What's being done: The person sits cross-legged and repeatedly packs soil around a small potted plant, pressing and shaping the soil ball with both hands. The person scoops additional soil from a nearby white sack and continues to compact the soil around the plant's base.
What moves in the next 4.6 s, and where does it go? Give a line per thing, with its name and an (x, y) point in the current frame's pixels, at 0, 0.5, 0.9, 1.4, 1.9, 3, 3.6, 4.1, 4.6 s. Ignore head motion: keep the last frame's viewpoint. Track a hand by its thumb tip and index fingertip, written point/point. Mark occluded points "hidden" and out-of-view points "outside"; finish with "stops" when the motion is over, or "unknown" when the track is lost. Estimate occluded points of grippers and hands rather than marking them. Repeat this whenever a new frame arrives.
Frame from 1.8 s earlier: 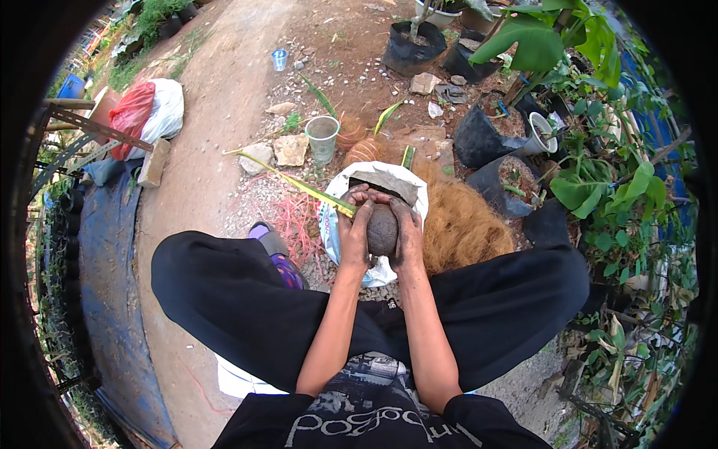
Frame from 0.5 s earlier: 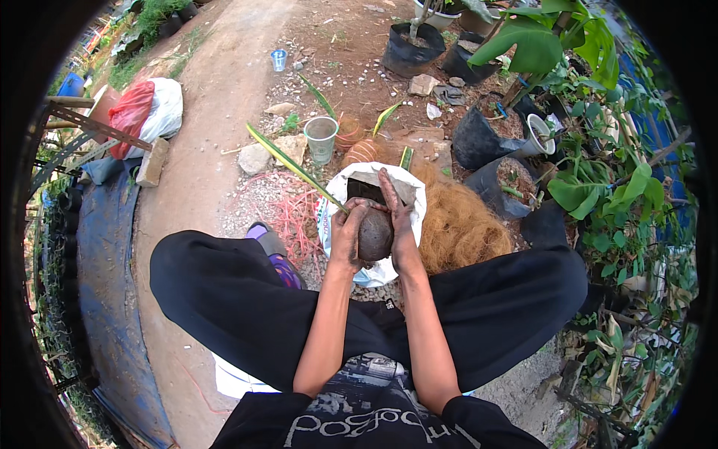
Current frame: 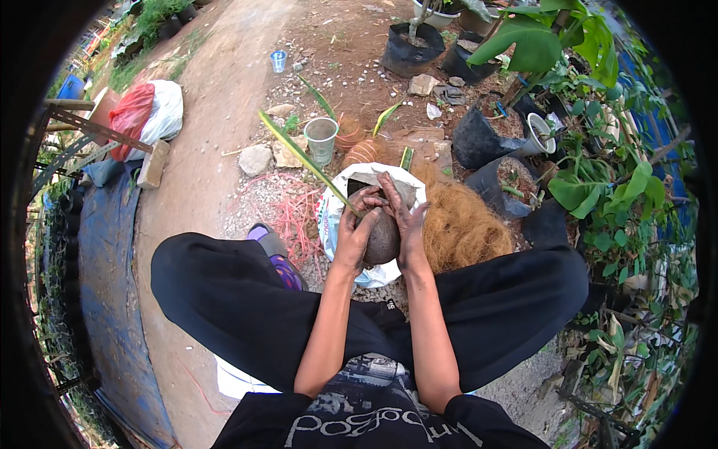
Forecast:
soil ball with snake plant leaf: (381, 237) (382, 227) (367, 226) (369, 227) (376, 231) (365, 226) (380, 230) (373, 228) (375, 241)
left hand: (375, 209)/(380, 203) (369, 200)/(371, 198) (349, 198)/(353, 202) (347, 200)/(365, 198) (359, 205)/(362, 202) (338, 198)/(368, 195) (350, 200)/(371, 201) (357, 199)/(367, 200) (377, 214)/(378, 212)
right hand: (435, 199)/(391, 175) (402, 196)/(386, 198) (397, 199)/(375, 191) (380, 214)/(375, 201) (392, 196)/(369, 188) (390, 208)/(377, 185) (428, 196)/(389, 177) (406, 201)/(388, 174) (410, 200)/(381, 178)

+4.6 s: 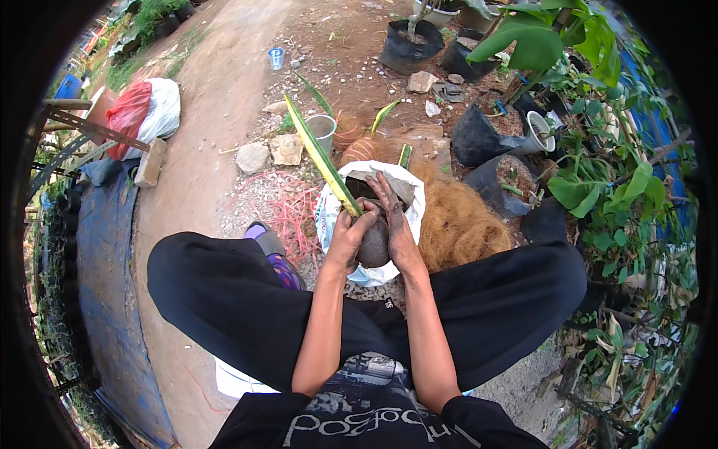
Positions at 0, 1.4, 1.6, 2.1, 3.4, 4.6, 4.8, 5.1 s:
soil ball with snake plant leaf: (374, 240) (374, 231) (375, 225) (371, 225) (368, 225) (370, 226) (374, 225) (369, 220)
left hand: (375, 213)/(376, 210) (351, 203)/(362, 201) (355, 202)/(364, 198) (343, 196)/(361, 199) (346, 198)/(363, 195) (352, 203)/(357, 202) (357, 197)/(352, 185) (345, 197)/(358, 196)
right hand: (409, 199)/(379, 176) (414, 204)/(401, 186) (392, 203)/(378, 193) (411, 192)/(394, 180) (375, 212)/(372, 195) (390, 197)/(384, 180) (384, 201)/(377, 198) (390, 201)/(380, 183)

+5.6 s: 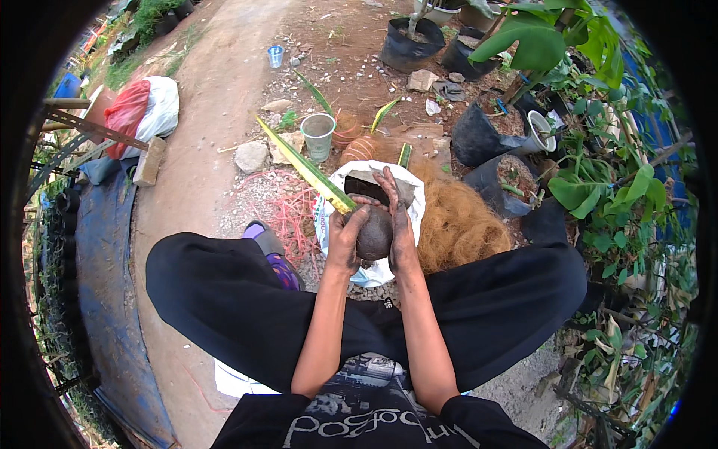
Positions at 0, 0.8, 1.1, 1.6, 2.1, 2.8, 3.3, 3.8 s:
left hand: (366, 210)/(368, 203) (366, 207)/(368, 203) (373, 208)/(376, 198) (365, 207)/(370, 197) (335, 194)/(360, 191) (341, 193)/(362, 196) (372, 208)/(378, 209) (366, 208)/(373, 203)
right hand: (406, 200)/(374, 176) (417, 200)/(379, 176) (413, 198)/(379, 176) (433, 188)/(403, 172) (381, 208)/(370, 198) (378, 212)/(368, 194) (410, 200)/(380, 178) (395, 196)/(373, 187)

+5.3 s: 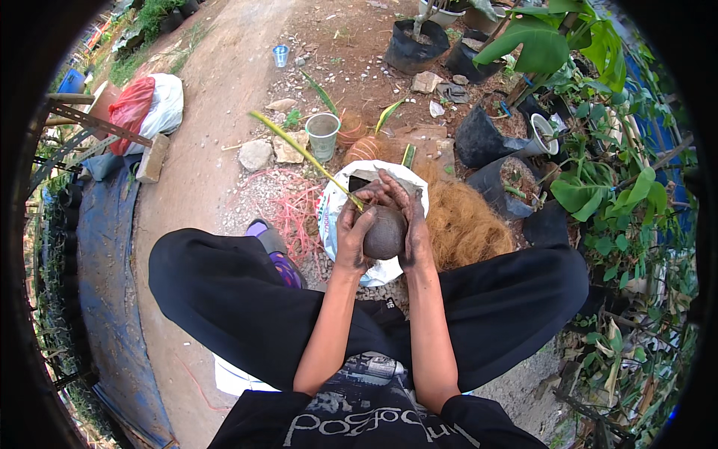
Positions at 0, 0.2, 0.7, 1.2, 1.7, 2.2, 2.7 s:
soil ball with snake plant leaf: (384, 232) (377, 220) (380, 226) (379, 227) (372, 222) (381, 233) (376, 223)
left hand: (375, 207)/(375, 199) (358, 191)/(368, 195) (375, 205)/(377, 198) (370, 204)/(370, 194) (358, 197)/(368, 192) (377, 212)/(380, 200) (365, 198)/(369, 190)
right hand: (423, 189)/(383, 174) (412, 200)/(387, 174) (403, 191)/(383, 177) (447, 194)/(394, 172) (369, 210)/(371, 190) (418, 190)/(380, 179) (405, 196)/(389, 181)

